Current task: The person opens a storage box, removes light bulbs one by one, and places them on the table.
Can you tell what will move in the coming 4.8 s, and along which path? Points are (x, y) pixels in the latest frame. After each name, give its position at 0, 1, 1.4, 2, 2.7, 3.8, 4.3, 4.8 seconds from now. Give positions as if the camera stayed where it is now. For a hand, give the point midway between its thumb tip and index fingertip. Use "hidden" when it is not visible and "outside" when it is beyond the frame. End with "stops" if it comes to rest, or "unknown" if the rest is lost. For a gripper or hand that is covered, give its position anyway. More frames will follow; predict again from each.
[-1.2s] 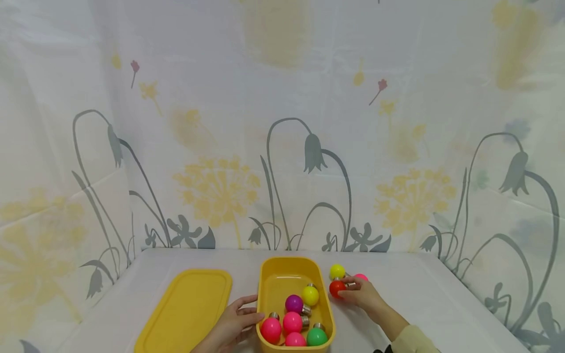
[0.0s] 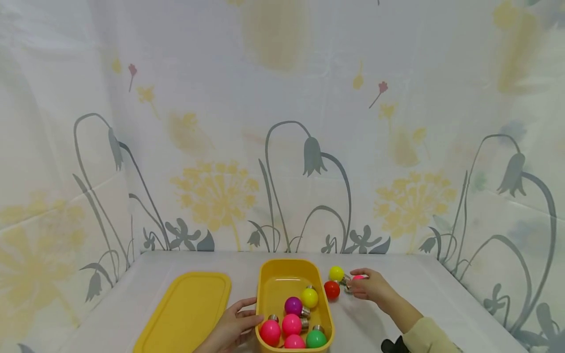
yellow light bulb: (309, 297) (309, 297) (309, 297) (309, 297) (272, 286) (270, 286) (276, 272) (301, 273)
right hand: (351, 277) (328, 259) (310, 255) (292, 265) (286, 275) (275, 286) (280, 270) (305, 270)

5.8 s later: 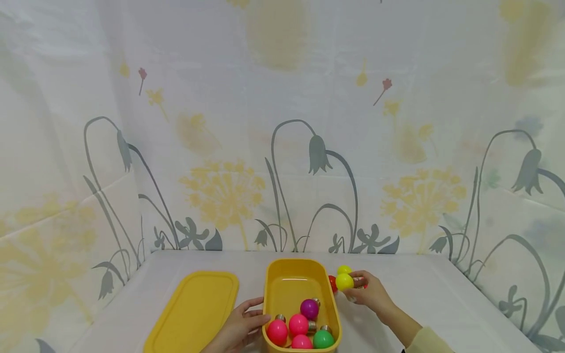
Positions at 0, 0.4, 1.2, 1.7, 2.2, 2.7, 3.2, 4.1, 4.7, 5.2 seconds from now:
purple light bulb: (309, 309) (309, 309) (309, 309) (309, 309) (309, 309) (309, 309) (309, 309) (278, 296) (277, 295) (278, 288)
right hand: (349, 282) (352, 289) (356, 287) (352, 275) (337, 269) (317, 268) (300, 279) (288, 290) (281, 293) (282, 284)

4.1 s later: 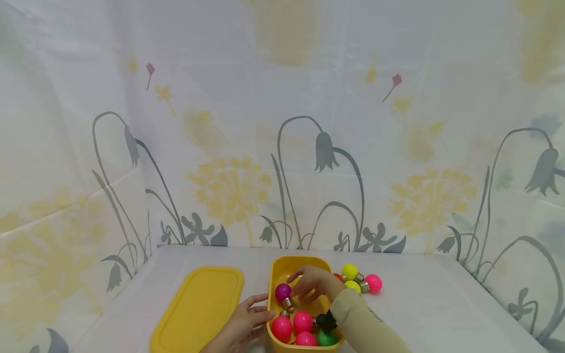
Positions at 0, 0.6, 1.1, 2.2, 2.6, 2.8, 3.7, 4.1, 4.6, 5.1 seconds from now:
purple light bulb: (283, 293) (281, 291) (283, 284) (314, 275) (327, 280) (335, 282) (364, 292) (369, 294) stops
right hand: (292, 287) (286, 290) (287, 281) (318, 273) (331, 277) (339, 281) (369, 291) (373, 291) stops

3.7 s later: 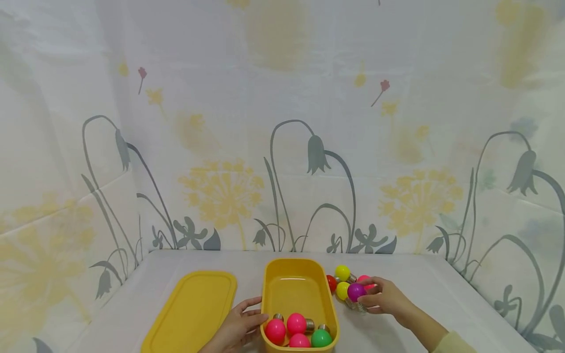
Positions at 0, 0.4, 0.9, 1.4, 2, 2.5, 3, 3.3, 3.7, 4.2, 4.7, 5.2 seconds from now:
right hand: (361, 291) (365, 292) (366, 292) (369, 291) (367, 279) (351, 270) (328, 263) (311, 256) (289, 259) (277, 291) (280, 322) (280, 330)

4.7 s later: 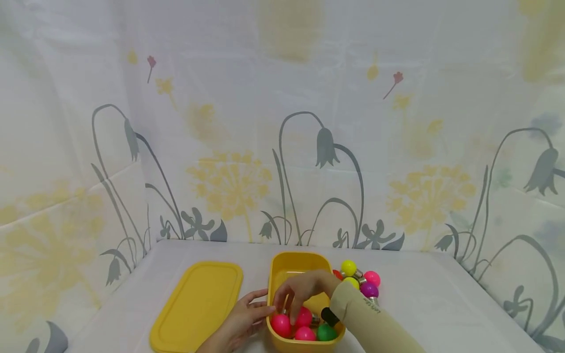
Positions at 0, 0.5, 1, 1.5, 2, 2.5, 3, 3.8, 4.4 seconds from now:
pink light bulb: (281, 324) (281, 327) (286, 325) (290, 309) (305, 300) (320, 298) (333, 290) (360, 285) (379, 286)
right hand: (286, 314) (286, 322) (290, 319) (295, 304) (310, 298) (323, 296) (336, 288) (362, 283) (382, 283)

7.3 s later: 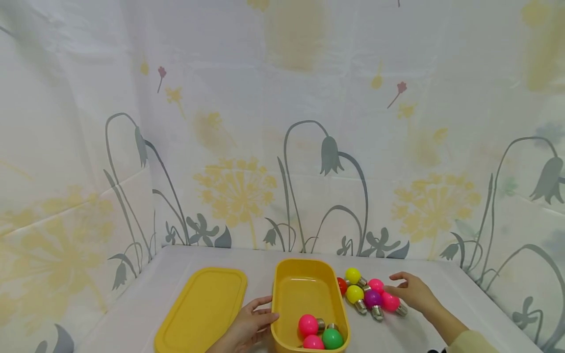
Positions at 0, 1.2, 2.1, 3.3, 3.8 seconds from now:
pink light bulb: (308, 326) (308, 326) (308, 326) (308, 323) (302, 306)
right hand: (387, 282) (348, 270) (307, 270) (309, 322) (302, 302)

